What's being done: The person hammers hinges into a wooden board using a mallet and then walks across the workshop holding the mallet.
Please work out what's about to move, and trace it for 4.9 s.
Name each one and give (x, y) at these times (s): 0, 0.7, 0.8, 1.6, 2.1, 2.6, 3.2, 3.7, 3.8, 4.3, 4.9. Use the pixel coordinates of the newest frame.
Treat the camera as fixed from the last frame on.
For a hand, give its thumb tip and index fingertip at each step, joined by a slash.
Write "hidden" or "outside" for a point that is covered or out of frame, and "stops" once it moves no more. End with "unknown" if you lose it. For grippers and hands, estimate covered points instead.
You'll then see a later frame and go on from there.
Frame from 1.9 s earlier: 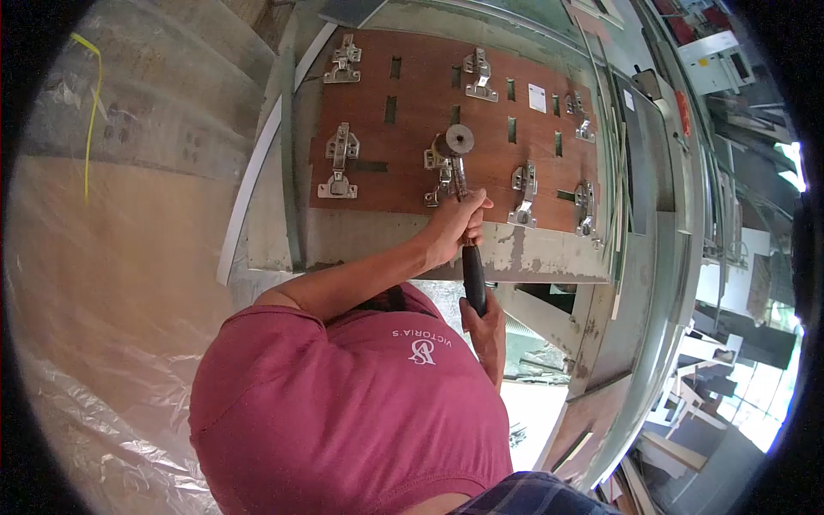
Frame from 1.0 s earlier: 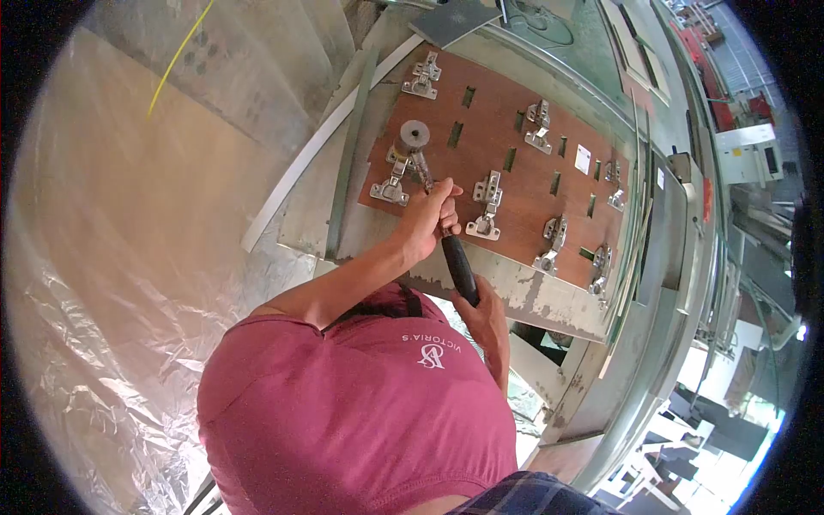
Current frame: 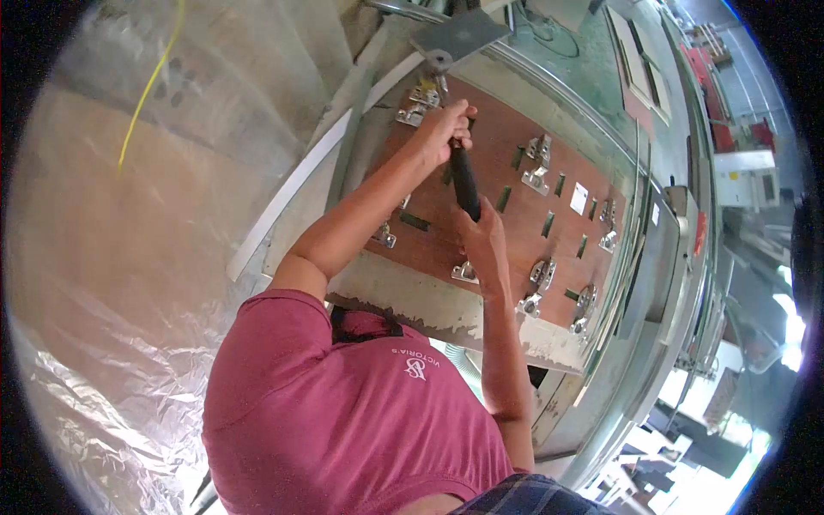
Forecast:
yellow-faced mallet with black grip: (453, 129) (558, 198) (555, 197) (612, 251) (593, 339) (580, 341) (538, 322) (501, 297) (494, 291) (471, 273) (422, 247)
left hand: (464, 102)/(472, 115) (577, 189)/(577, 199) (573, 187)/(573, 198) (627, 246)/(624, 258) (605, 342)/(600, 350) (593, 345)/(586, 351) unknown
right hand: (457, 206)/(464, 205) (528, 265)/(526, 268) (528, 264)/(526, 266) (579, 286)/(576, 288) (539, 371)/(540, 369) (527, 373)/(527, 370) (483, 380)/(487, 375) (461, 380)/(471, 368) (459, 375)/(468, 363) (452, 363)/(463, 351) (438, 341)/(450, 322)

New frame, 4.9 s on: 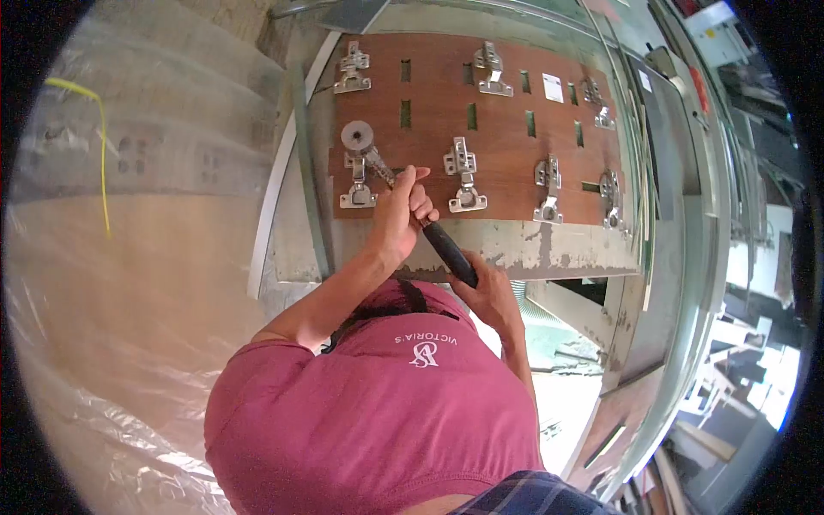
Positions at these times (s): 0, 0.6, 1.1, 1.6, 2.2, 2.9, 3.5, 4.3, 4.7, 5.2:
yellow-faced mallet with black grip: (397, 189) (478, 206) (556, 219) (583, 233) (620, 237) (637, 136) (609, 100) (520, 84) (408, 54) (382, 66)
left hand: (411, 168)/(430, 173) (501, 195)/(514, 204) (580, 222)/(580, 234) (603, 234)/(601, 245) (634, 234)/(633, 245) (647, 126)/(650, 135) (625, 94)/(629, 104) (530, 64)/(538, 73) (413, 28)/(428, 33) (386, 44)/(400, 47)
right hand: (455, 279)/(462, 256) (491, 303)/(503, 285) (513, 309)/(527, 297) (534, 309)/(543, 300) (581, 295)/(576, 298) (625, 193)/(618, 202) (600, 170)/(596, 178) (531, 160)/(534, 169) (447, 133)/(452, 130) (425, 137)/(432, 135)

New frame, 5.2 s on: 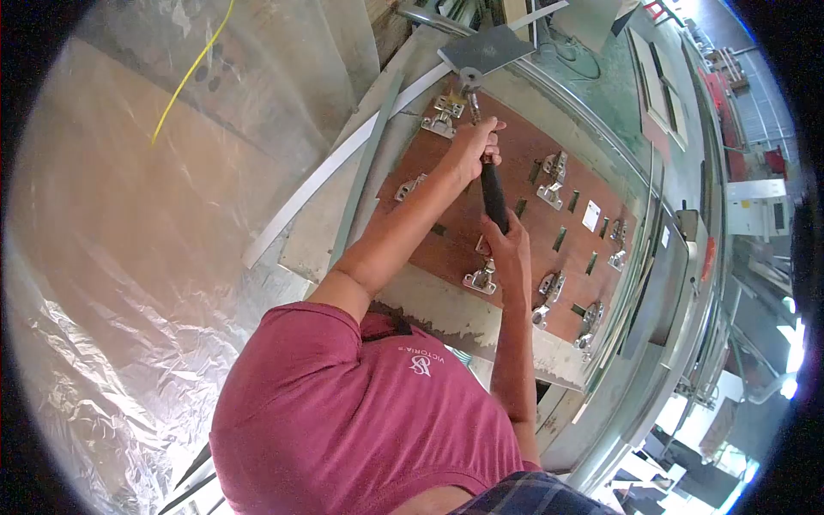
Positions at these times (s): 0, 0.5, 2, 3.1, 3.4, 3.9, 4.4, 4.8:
yellow-faced mallet with black grip: (482, 135) (457, 240) (520, 305) (593, 366) (588, 359) (583, 354) (578, 359) (565, 399)
left hand: (494, 117)/(502, 125) (474, 231)/(487, 239) (540, 310)/(540, 318) (608, 373)/(602, 377) (602, 365)/(596, 369) (596, 364)/(591, 369) (607, 346)/(601, 347) (592, 402)/(588, 400)
right hand: (485, 219)/(487, 216) (471, 334)/(477, 319) (475, 379)/(484, 367) (539, 404)/(535, 403) (540, 400)/(538, 397) (530, 395)/(531, 391) (521, 390)/(526, 389) (522, 405)/(535, 404)

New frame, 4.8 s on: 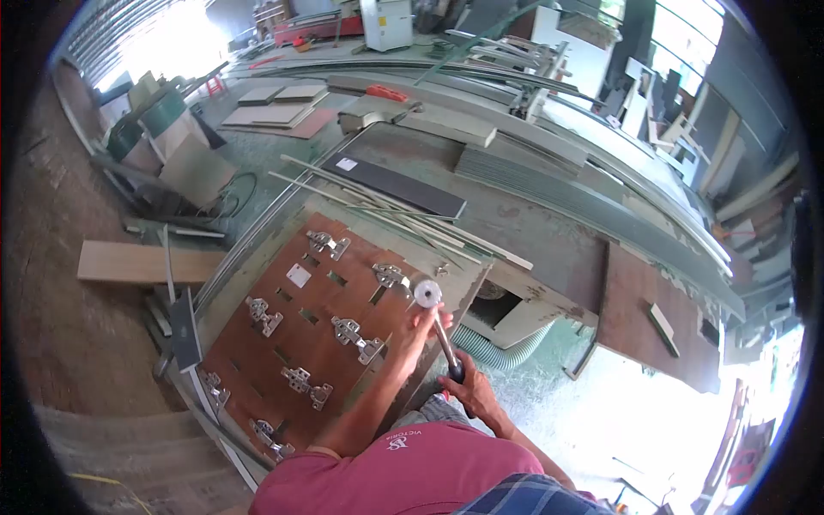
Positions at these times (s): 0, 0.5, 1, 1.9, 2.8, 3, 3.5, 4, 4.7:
yellow-faced mallet with black grip: (440, 331) (491, 397) (518, 421) (646, 460) (688, 482) (699, 478) (729, 446) (725, 431) (742, 371)
left hand: (434, 308)/(442, 304) (481, 429)/(491, 404) (501, 453)/(507, 440) (659, 490)/(655, 487) (717, 467)/(714, 464) (731, 455)/(722, 453) (751, 442)/(748, 440) (746, 397)/(745, 394) (761, 346)/(759, 346)
right hand: (441, 379)/(456, 355) (473, 401)/(477, 394) (504, 425)/(508, 417) (650, 449)/(642, 451) (693, 473)/(686, 477) (703, 469)/(699, 472) (732, 439)/(727, 441) (725, 428)/(722, 434) (737, 387)/(735, 391)

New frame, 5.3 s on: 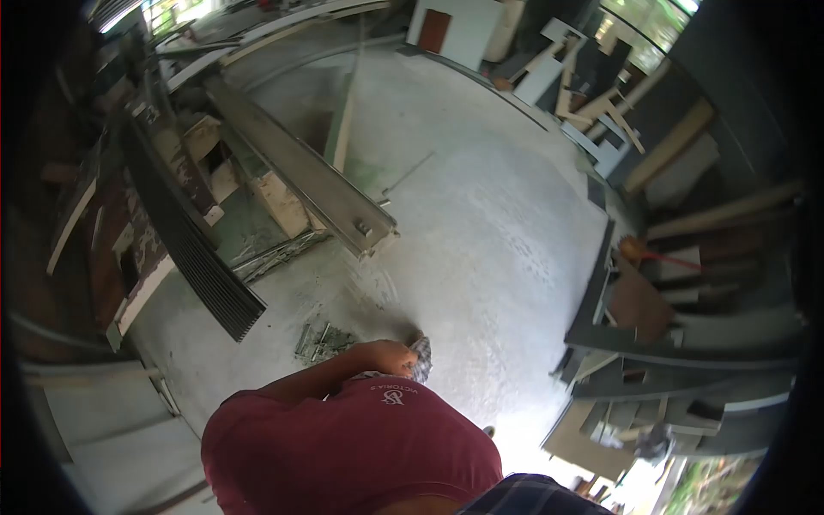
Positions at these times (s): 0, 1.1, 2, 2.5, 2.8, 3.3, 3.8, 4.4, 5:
yellow-faced mallet with black grip: (489, 431) (521, 180) (443, 109) (418, 108) (423, 111) (409, 107) (435, 82) (468, 57) (455, 30)
left hand: (410, 376)/(408, 366) (503, 173)/(493, 171) (451, 107)/(445, 105) (429, 76)/(432, 81) (430, 79)/(435, 83) (421, 71)/(425, 76) (446, 56)/(449, 59) (483, 42)/(485, 46) (459, 20)/(461, 23)
right hand: (487, 421)/(489, 426) (515, 186)/(520, 189) (451, 110)/(432, 97) (453, 122)/(436, 108) (445, 122)/(437, 116) (430, 120)/(426, 118) (455, 98)/(453, 95) (488, 80)/(487, 80) (475, 45)/(475, 46)

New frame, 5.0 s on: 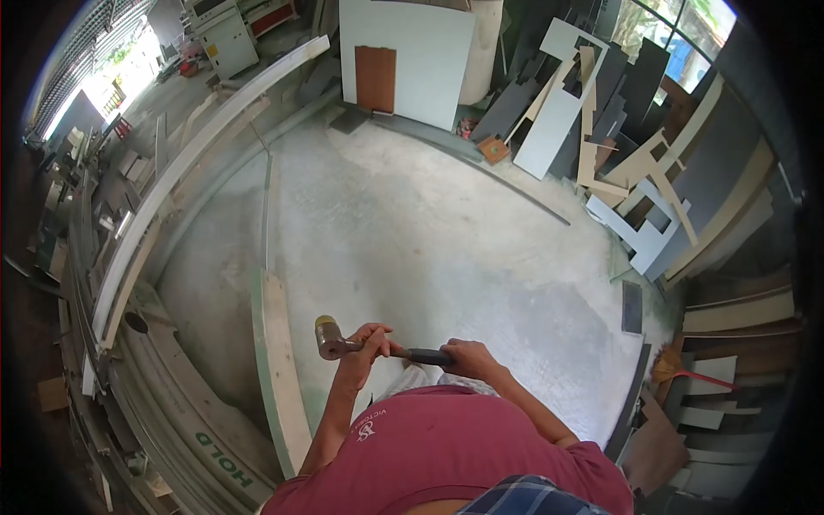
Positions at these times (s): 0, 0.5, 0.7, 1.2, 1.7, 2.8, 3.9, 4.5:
yellow-faced mallet with black grip: (380, 349) (393, 257) (409, 204) (416, 129) (386, 62) (344, 19) (299, 24) (261, 29)
left hand: (380, 330)/(390, 330) (412, 229)/(417, 231) (430, 171)/(435, 175) (430, 95)/(433, 103) (390, 35)/(395, 44) (347, 3)/(347, 3) (294, 12)/(291, 17) (261, 19)/(257, 21)
right hand: (446, 366)/(447, 358) (451, 270)/(446, 260) (454, 216)/(452, 209) (449, 150)/(447, 147) (411, 82)/(412, 81) (356, 25)/(351, 24) (290, 36)/(287, 37) (263, 36)/(259, 36)

